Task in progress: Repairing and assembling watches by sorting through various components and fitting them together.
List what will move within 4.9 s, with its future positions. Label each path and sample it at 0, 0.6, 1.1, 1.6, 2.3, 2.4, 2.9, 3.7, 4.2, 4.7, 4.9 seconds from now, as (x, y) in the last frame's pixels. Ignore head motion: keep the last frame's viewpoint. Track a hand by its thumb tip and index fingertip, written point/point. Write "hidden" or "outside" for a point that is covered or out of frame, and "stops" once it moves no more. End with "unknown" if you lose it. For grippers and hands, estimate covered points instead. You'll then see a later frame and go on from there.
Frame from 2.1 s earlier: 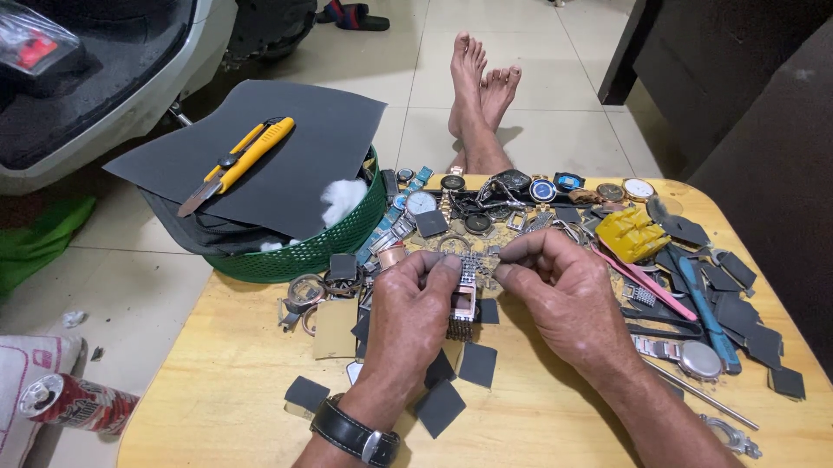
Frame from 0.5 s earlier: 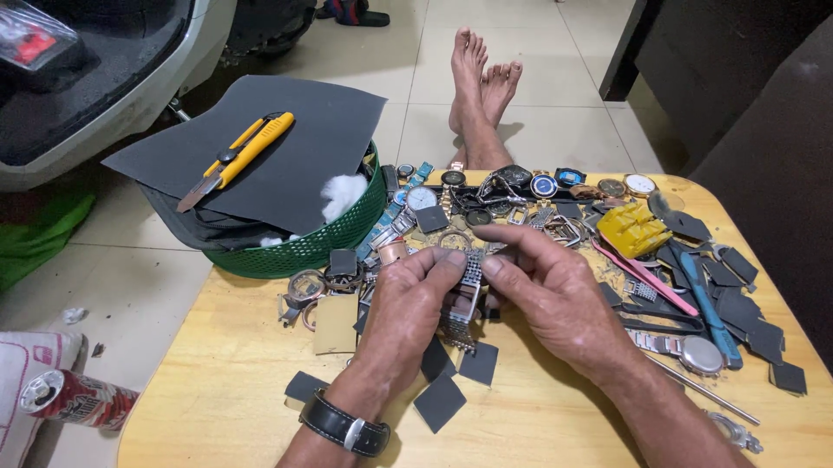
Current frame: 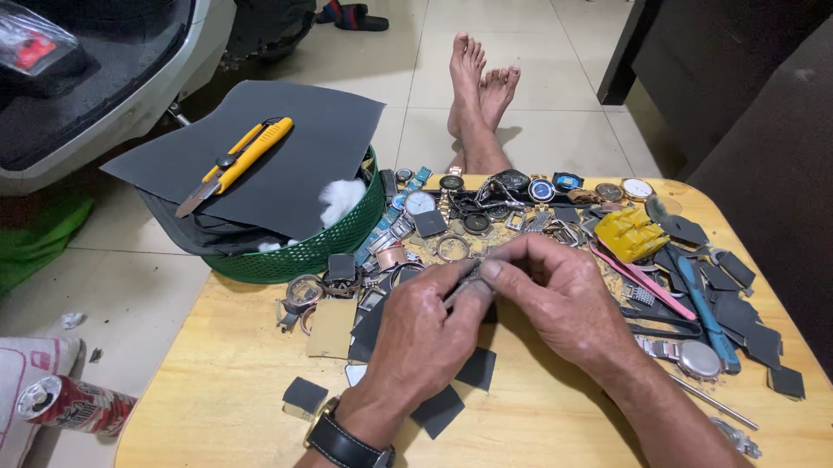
silver rectangular watch case with metal link band: (466, 282) (495, 280) (501, 300) (498, 300) (499, 302) (499, 301) (497, 302) (499, 303) (495, 295) (505, 303) (502, 298)
small metal watchmaker's hammer: (703, 396) (585, 318) (545, 276) (526, 287) (532, 281) (525, 292) (528, 291) (537, 283) (573, 279) (676, 375) (676, 375)
left hand: (484, 285)/(489, 277) (493, 295)/(490, 293) (499, 305)/(495, 307) (499, 305)/(496, 300) (499, 310)/(492, 311) (499, 309)/(493, 306) (496, 310)/(493, 306) (501, 310)/(493, 309) (490, 265)/(493, 305) (499, 284)/(506, 295) (529, 313)/(510, 253)
right hand: (491, 275)/(486, 274) (588, 335)/(604, 337) (566, 298)/(556, 294) (543, 309)/(537, 297) (543, 307)/(537, 292) (538, 311)/(534, 299) (539, 313)/(537, 299) (548, 308)/(545, 291) (581, 293)/(585, 278) (520, 315)/(514, 283) (541, 292)/(527, 270)

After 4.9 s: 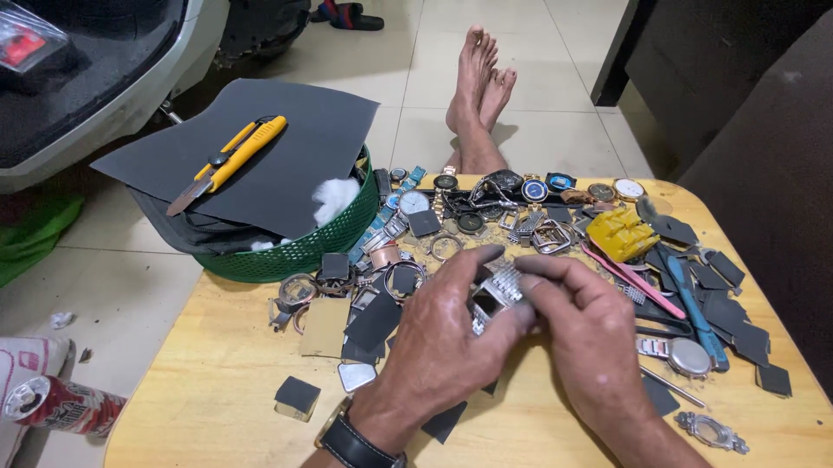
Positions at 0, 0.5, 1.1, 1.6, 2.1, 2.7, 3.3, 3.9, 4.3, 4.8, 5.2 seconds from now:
silver rectangular watch case with metal link band: (492, 296) (486, 315) (512, 275) (497, 296) (506, 309) (521, 319) (520, 318) (523, 296) (569, 265) hidden hidden
left hand: (518, 312)/(499, 251) (487, 277)/(517, 305) (464, 286)/(485, 268) (487, 295)/(507, 289) (461, 283)/(473, 259) (440, 307)/(428, 277) (496, 320)/(463, 261) (502, 306)/(484, 253) (495, 275)/(493, 250) (510, 218)/(499, 220) (504, 228)/(503, 227)
right hand: (530, 290)/(517, 268) (523, 285)/(513, 282) (566, 270)/(556, 247) (550, 284)/(538, 256) (516, 301)/(523, 295) (520, 291)/(519, 273) (520, 290)/(517, 274) (531, 290)/(527, 257) (597, 266)/(589, 239) (559, 273)/(564, 260) (556, 273)/(558, 261)

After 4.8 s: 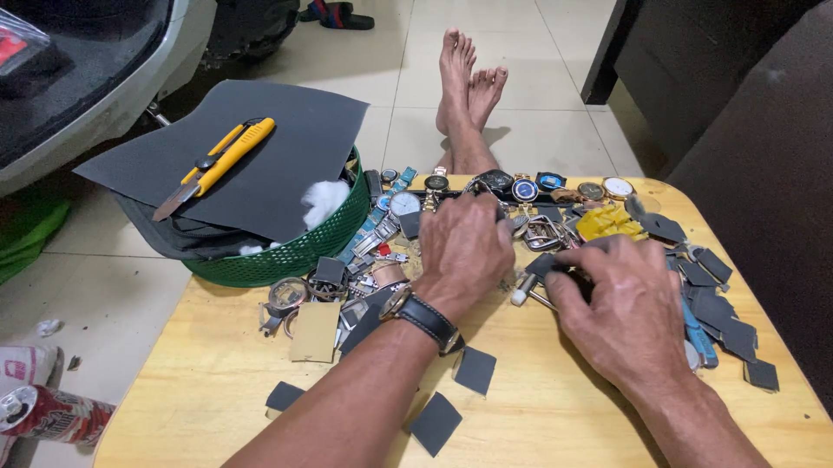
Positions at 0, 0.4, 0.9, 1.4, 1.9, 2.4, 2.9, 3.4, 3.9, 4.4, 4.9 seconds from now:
small dark sandpaper piece: (543, 265) (543, 265) (558, 259) (587, 253) (625, 251) (593, 262) (558, 275) (512, 299) (500, 296) (500, 279) (490, 277)
left hand: (504, 223)/(493, 225) (498, 233)/(497, 232) (500, 257)/(502, 255) (540, 315)/(548, 289) (546, 315)/(542, 321) (526, 303)/(524, 293) (419, 275)/(412, 274) (408, 279)/(395, 287) (456, 294)/(458, 288) (495, 311)/(489, 330) (487, 305)/(485, 315)
right hand: (553, 278)/(558, 265) (551, 278)/(553, 266) (555, 268)/(567, 257) (600, 261)/(610, 224) (630, 249)/(644, 228) (560, 321)/(556, 305) (557, 286)/(562, 242) (521, 298)/(521, 266) (511, 290)/(503, 274) (513, 272)/(511, 262) (499, 277)/(484, 252)

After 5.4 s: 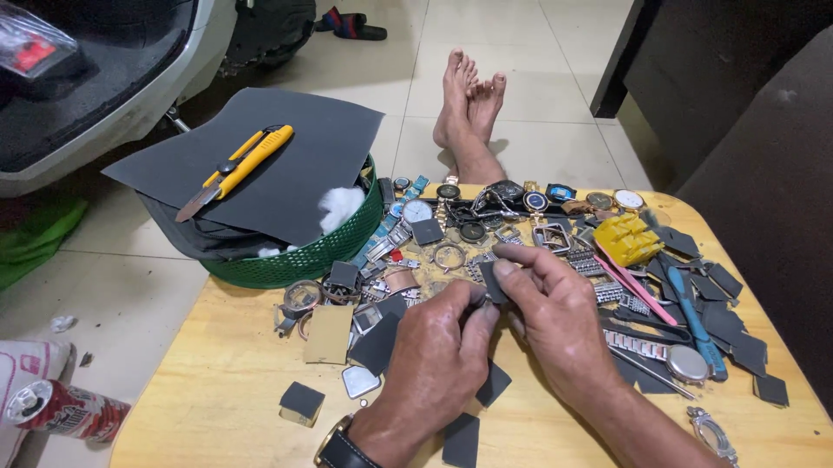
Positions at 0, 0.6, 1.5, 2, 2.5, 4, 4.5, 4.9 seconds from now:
small dark sandpaper piece: (495, 281) (491, 283) (487, 292) (484, 300) (498, 285) (500, 296) (494, 314) (500, 298)
right hand: (503, 277)/(493, 252) (502, 280)/(508, 244) (497, 291)/(498, 273) (491, 294)/(477, 268) (507, 279)/(515, 256) (504, 284)/(502, 270) (495, 298)/(483, 280) (503, 289)/(500, 271)

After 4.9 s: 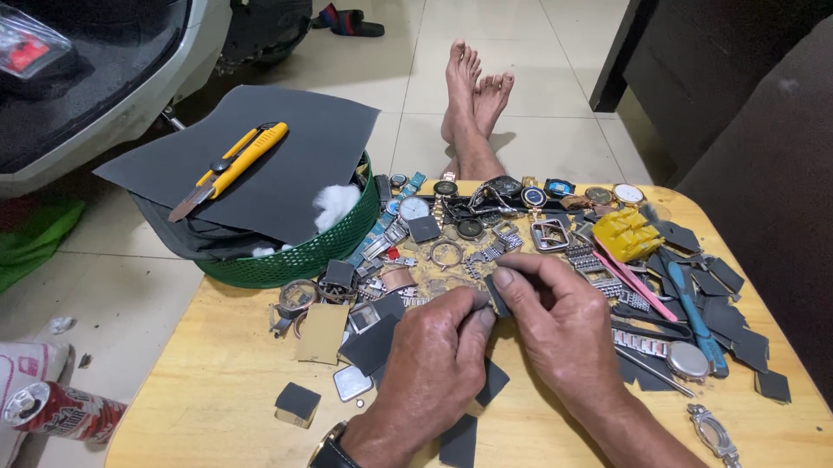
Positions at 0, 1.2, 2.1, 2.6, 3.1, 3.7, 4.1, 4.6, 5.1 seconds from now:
right hand: (501, 286)/(499, 268) (504, 291)/(514, 265) (505, 286)/(511, 272) (500, 300)/(503, 267) (501, 298)/(504, 273) (501, 288)/(499, 271) (499, 290)/(500, 270) (509, 281)/(515, 264) (509, 282)/(500, 265)

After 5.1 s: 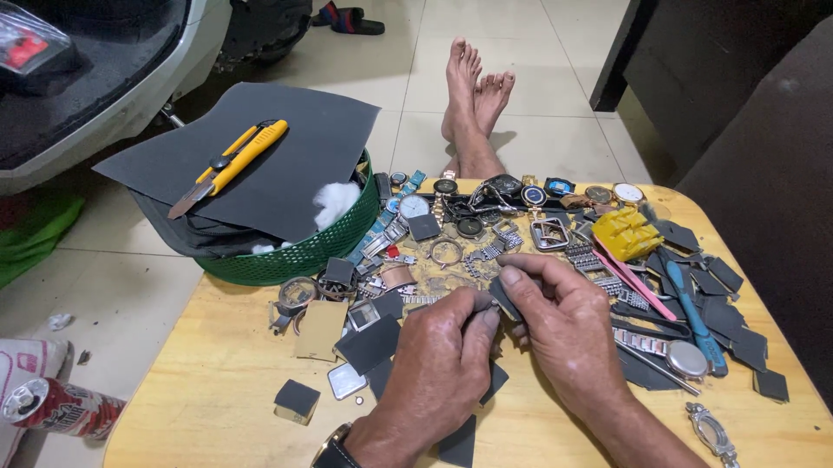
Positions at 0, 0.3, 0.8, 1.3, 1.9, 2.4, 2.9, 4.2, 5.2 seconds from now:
left hand: (491, 321)/(493, 328) (491, 318)/(494, 326) (495, 322)/(496, 330) (491, 320)/(493, 328) (491, 321)/(493, 331) (493, 322)/(493, 331) (493, 318)/(493, 326) (485, 312)/(495, 319) (476, 294)/(490, 318)

